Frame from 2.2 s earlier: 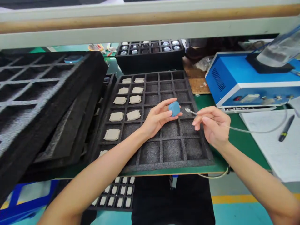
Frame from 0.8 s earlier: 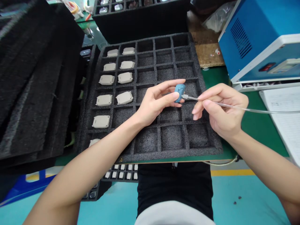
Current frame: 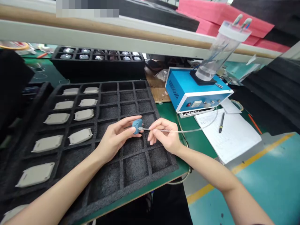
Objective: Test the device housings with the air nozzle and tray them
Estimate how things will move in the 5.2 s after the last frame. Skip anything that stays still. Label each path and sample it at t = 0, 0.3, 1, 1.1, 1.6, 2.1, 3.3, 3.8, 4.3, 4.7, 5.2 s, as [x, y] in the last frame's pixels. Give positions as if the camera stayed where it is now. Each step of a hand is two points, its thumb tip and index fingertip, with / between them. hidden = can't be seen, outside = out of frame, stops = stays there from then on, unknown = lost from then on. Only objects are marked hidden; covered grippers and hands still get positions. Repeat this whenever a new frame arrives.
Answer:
air nozzle on clear tube: [142, 129] [141, 130] [141, 130] [141, 131] [141, 131] [156, 116] hidden [144, 125] [142, 131] stops
blue device housing: [137, 126] [136, 127] [136, 127] [136, 127] [136, 127] [133, 125] [167, 2] hidden hidden hidden hidden
left hand: [137, 128]/[141, 118] [137, 129]/[141, 118] [137, 129]/[141, 118] [137, 129]/[141, 118] [137, 129]/[141, 118] [129, 125]/[138, 119] [169, 2]/outside outside unknown
right hand: [151, 131]/[150, 131] [151, 131]/[150, 131] [150, 132]/[150, 132] [150, 132]/[150, 132] [150, 132]/[151, 132] [164, 121]/[163, 122] unknown

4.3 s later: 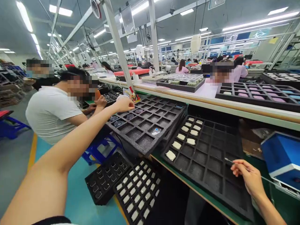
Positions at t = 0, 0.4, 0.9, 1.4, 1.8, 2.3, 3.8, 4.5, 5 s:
air nozzle on clear tube: [228, 160] [228, 159] [227, 159] [228, 160] [230, 158] [237, 159] [237, 160] [238, 160] [236, 159]
blue device housing: hidden hidden hidden hidden [274, 149] [231, 151] [232, 158] [233, 157] [231, 155]
left hand: [134, 108]/[134, 110] [181, 103]/[178, 103] [180, 108]/[181, 105] [182, 107]/[182, 106] [266, 155]/[267, 139] [229, 151]/[233, 150] [233, 162]/[237, 156] stops
right hand: [233, 163]/[234, 163] [234, 163]/[233, 164] [234, 162]/[233, 163] [235, 163]/[232, 162] [236, 165]/[233, 164] [244, 166]/[242, 166] [245, 165]/[243, 167] [245, 165]/[243, 166] [242, 163]/[241, 165]

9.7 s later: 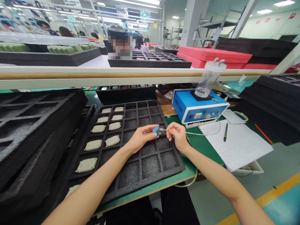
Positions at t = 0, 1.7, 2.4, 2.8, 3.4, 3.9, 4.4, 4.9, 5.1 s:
air nozzle on clear tube: [162, 130] hidden [157, 138] [156, 139] [159, 137] [158, 134] [159, 130] stops
purple device housing: hidden hidden hidden hidden [145, 149] [148, 127] [151, 132] [146, 130] [146, 130]
left hand: [157, 134]/[159, 126] [173, 46]/[171, 46] unknown

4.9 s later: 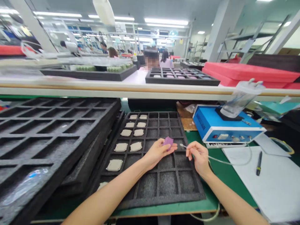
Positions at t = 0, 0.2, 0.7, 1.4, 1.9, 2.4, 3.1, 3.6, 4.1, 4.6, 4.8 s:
purple device housing: [168, 142] [169, 143] [165, 144] [174, 145] stops
left hand: [173, 144]/[172, 144] [173, 144]/[174, 147] [163, 136]/[173, 141] [175, 143]/[179, 141] stops

